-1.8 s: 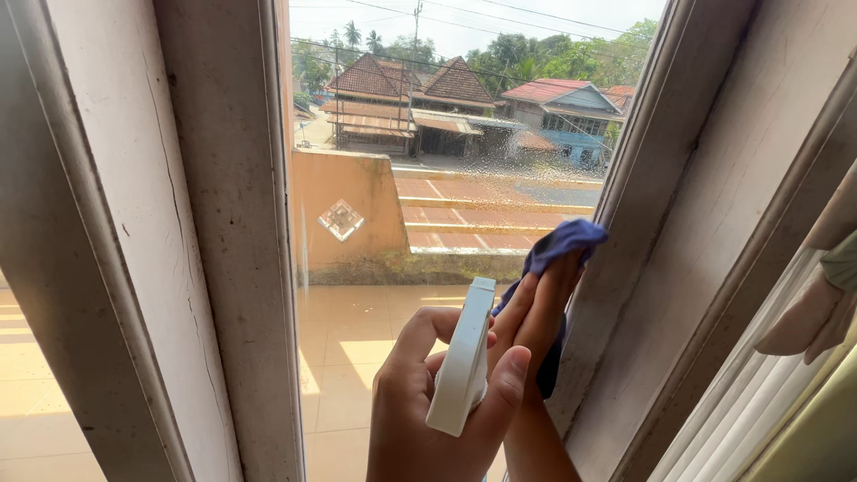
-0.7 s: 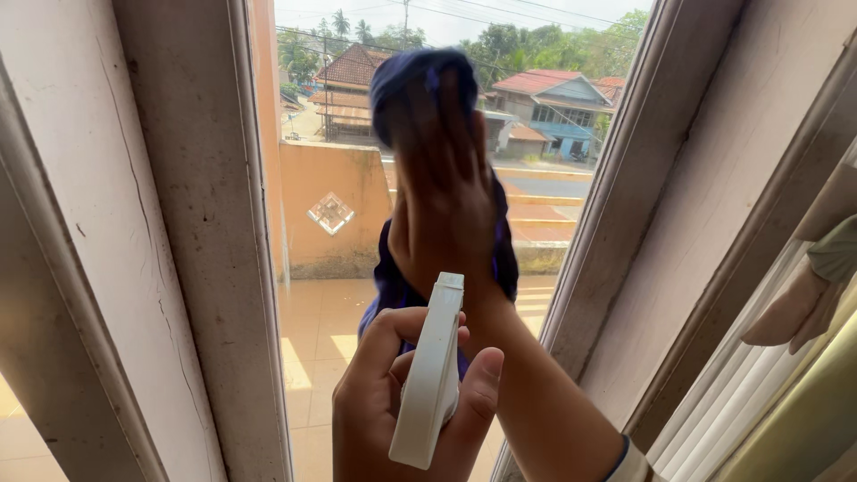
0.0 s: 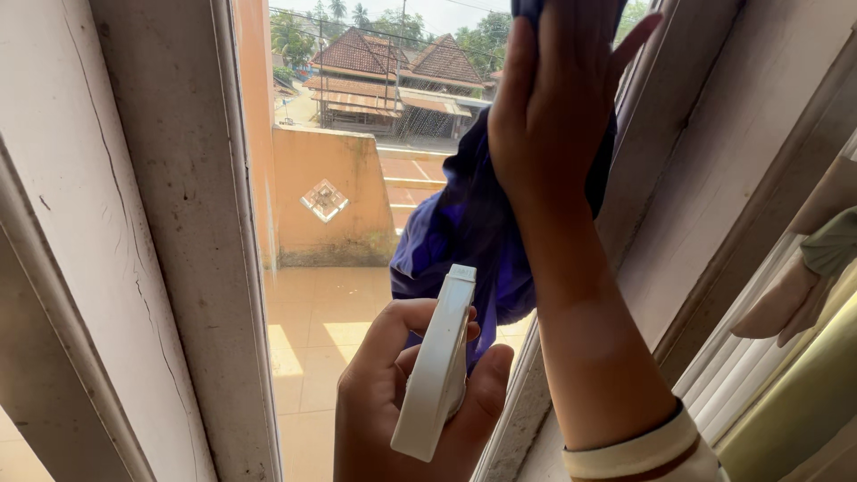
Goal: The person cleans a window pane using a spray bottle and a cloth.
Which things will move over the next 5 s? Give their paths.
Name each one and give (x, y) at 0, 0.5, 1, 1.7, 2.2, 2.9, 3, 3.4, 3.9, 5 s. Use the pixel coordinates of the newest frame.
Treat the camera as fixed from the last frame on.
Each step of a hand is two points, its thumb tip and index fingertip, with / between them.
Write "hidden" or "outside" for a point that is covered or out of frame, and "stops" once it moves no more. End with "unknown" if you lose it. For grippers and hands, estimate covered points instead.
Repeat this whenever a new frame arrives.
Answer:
blue spray bottle with white trigger head: (435, 370) (450, 373) (385, 385) (360, 397) (350, 391) (349, 399) (339, 403) (332, 417) (328, 452) outside
blue-purple cloth: (482, 214) (518, 257) (505, 273) (488, 294) (391, 209) (393, 272) (393, 280) (394, 312) (466, 388) (408, 320)
left hand: (507, 357)/(461, 324) (516, 367)/(481, 339) (459, 367)/(424, 337) (428, 381)/(399, 351) (423, 372)/(389, 338) (427, 379)/(393, 348) (414, 379)/(383, 349) (395, 396)/(365, 359) (383, 423)/(355, 411) (351, 469)/(321, 442)
right hand: (516, 40)/outside (478, 255)/(506, 211) unknown

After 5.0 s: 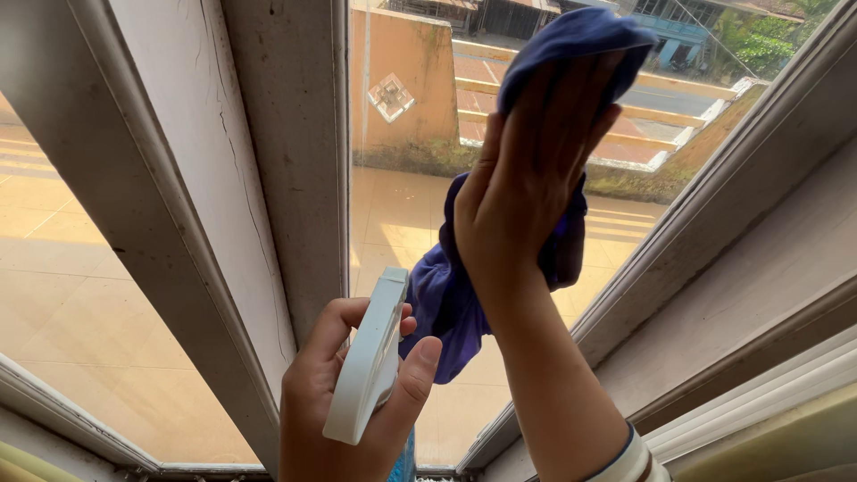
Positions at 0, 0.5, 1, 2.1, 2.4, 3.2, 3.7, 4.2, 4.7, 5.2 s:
blue spray bottle with white trigger head: (370, 367) (384, 356) (454, 327) (389, 319) (401, 323) (417, 317) (382, 326) (383, 332) (380, 338) (374, 346)
blue-purple cloth: (495, 214) (415, 187) (552, 282) (507, 280) (560, 229) (517, 283) (557, 196) (456, 300) (539, 230) (436, 285)
left hand: (434, 343)/(400, 317) (450, 339)/(416, 307) (510, 317)/(480, 287) (453, 300)/(425, 271) (466, 309)/(441, 281) (478, 306)/(452, 281) (444, 307)/(417, 285) (444, 317)/(420, 289) (443, 323)/(419, 299) (439, 331)/(412, 299)
right hand: (484, 145)/(517, 96) (396, 149)/(375, 101) (563, 235)/(597, 202) (484, 257)/(514, 218) (504, 184)/(547, 143) (500, 240)/(519, 205) (535, 89)/(574, 28) (433, 289)/(433, 253) (478, 179)/(495, 142) (390, 266)/(394, 232)

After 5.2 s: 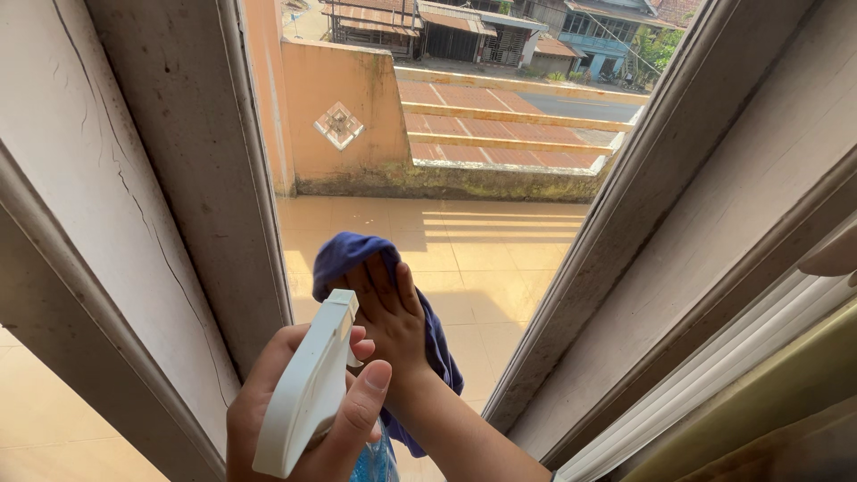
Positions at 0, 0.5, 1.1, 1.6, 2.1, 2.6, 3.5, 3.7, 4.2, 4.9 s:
blue spray bottle with white trigger head: (311, 391) (327, 384) (393, 369) (440, 340) (450, 324) (367, 359) (310, 399) (300, 417) (268, 426) (254, 431)
blue-purple cloth: (382, 315) (444, 224) (494, 316) (501, 307) (525, 308) (518, 257) (386, 346) (416, 378) (414, 251) (470, 289)
left hand: (377, 366)/(350, 335) (390, 370)/(365, 341) (450, 357)/(429, 335) (487, 336)/(468, 306) (507, 319)/(484, 301) (423, 338)/(400, 322) (364, 366)/(343, 346) (358, 379)/(332, 363) (328, 388)/(303, 367) (312, 392)/(289, 368)
right hand: (331, 301)/(332, 265) outside (480, 267)/(506, 234) (464, 281)/(479, 253) (499, 323)/(489, 303) (518, 170)/(540, 128) (346, 326)/(339, 288) (413, 349)/(411, 323) (339, 176)/(362, 118) (453, 218)/(475, 185)

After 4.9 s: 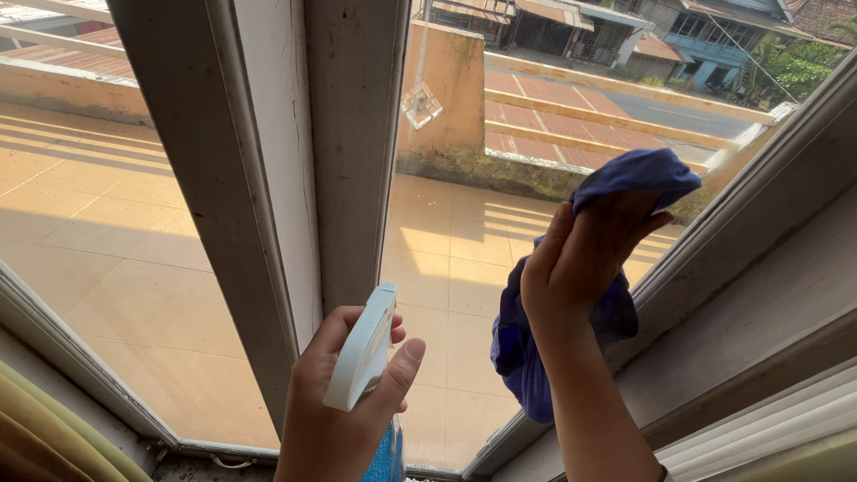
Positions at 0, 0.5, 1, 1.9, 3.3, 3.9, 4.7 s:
blue spray bottle with white trigger head: (363, 361) (383, 363) (406, 364) (434, 361) (462, 361) (499, 361) (439, 375)
blue-purple cloth: (569, 281) (437, 348) (514, 250) (518, 322) (583, 226) (542, 365) (517, 351)
left hand: (419, 340)/(394, 316) (440, 343)/(416, 322) (463, 350)/(437, 330) (486, 354)/(467, 332) (519, 362)/(495, 330) (546, 360)/(524, 347) (481, 364)/(461, 352)
right hand: (566, 209)/(595, 179) (422, 349)/(423, 319) (559, 174)/(604, 130) (486, 277)/(510, 250) (643, 118)/(706, 74) (533, 356)/(531, 340) (509, 330)/(532, 309)

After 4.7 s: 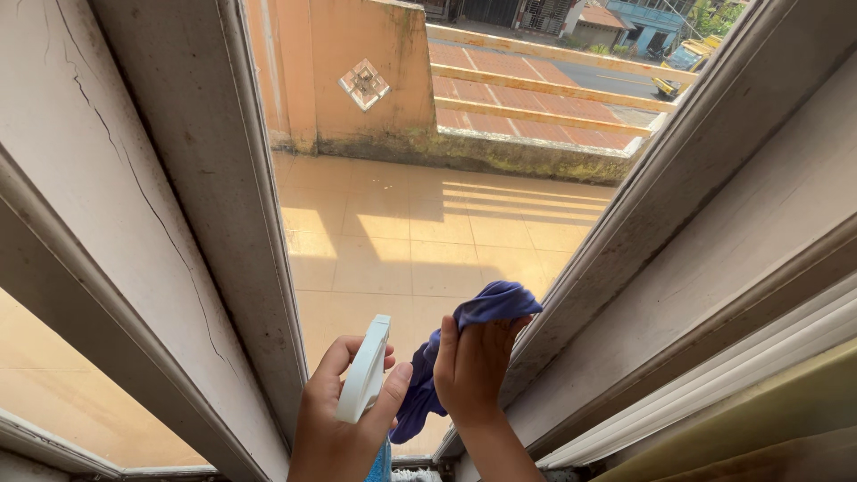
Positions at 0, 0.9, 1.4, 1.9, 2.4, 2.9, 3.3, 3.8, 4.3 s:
blue spray bottle with white trigger head: (364, 382) (372, 396) (377, 396) (375, 396) (351, 401) (311, 424) (300, 430) (300, 418) (265, 426)
blue-purple cloth: (455, 341) (522, 239) (479, 329) (450, 336) (485, 224) (420, 345) (412, 313) (487, 261) (331, 312)
left hand: (408, 364)/(390, 352) (420, 377)/(395, 359) (421, 382)/(400, 362) (424, 378)/(403, 353) (402, 378)/(373, 358) (361, 393)/(335, 373) (350, 397)/(323, 378) (349, 393)/(323, 368) (318, 405)/(296, 380)
right hand: (445, 320)/(469, 295) (511, 148)/(599, 114) (463, 307)/(497, 275) (409, 312)/(419, 287) (444, 132)/(484, 75) (420, 307)/(428, 285) (363, 264)/(375, 236) (508, 194)/(557, 157) (299, 329)/(304, 295)

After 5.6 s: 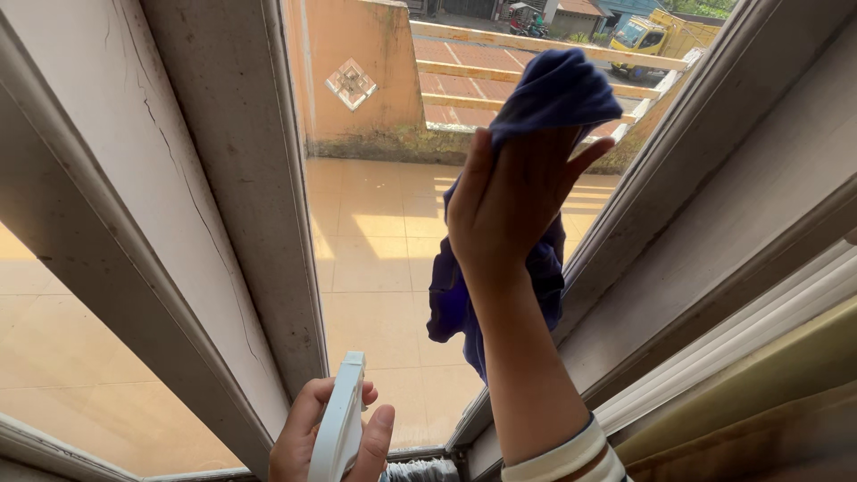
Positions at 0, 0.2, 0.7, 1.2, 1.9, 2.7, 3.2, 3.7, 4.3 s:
blue spray bottle with white trigger head: (340, 422) (342, 420) (337, 398) (320, 372) (318, 379) (342, 366) (345, 352) (350, 350) (355, 357)
blue-purple cloth: (516, 214) (482, 290) (533, 208) (363, 298) (413, 312) (561, 224) (581, 138) (453, 256) (522, 153)
left hand: (387, 404)/(364, 389) (387, 403)/(362, 387) (382, 378)/(361, 361) (356, 386)/(341, 357) (350, 395)/(336, 371) (376, 378)/(358, 355) (376, 369)/(357, 347) (381, 366)/(364, 342) (386, 370)/(367, 348)
right hand: (487, 141)/(517, 108) (490, 217)/(533, 189) (570, 117)/(638, 72) (329, 295)/(335, 279) (492, 264)/(544, 267) (585, 183)/(608, 150) outside (422, 258)/(409, 246) (568, 76)/(578, 25)

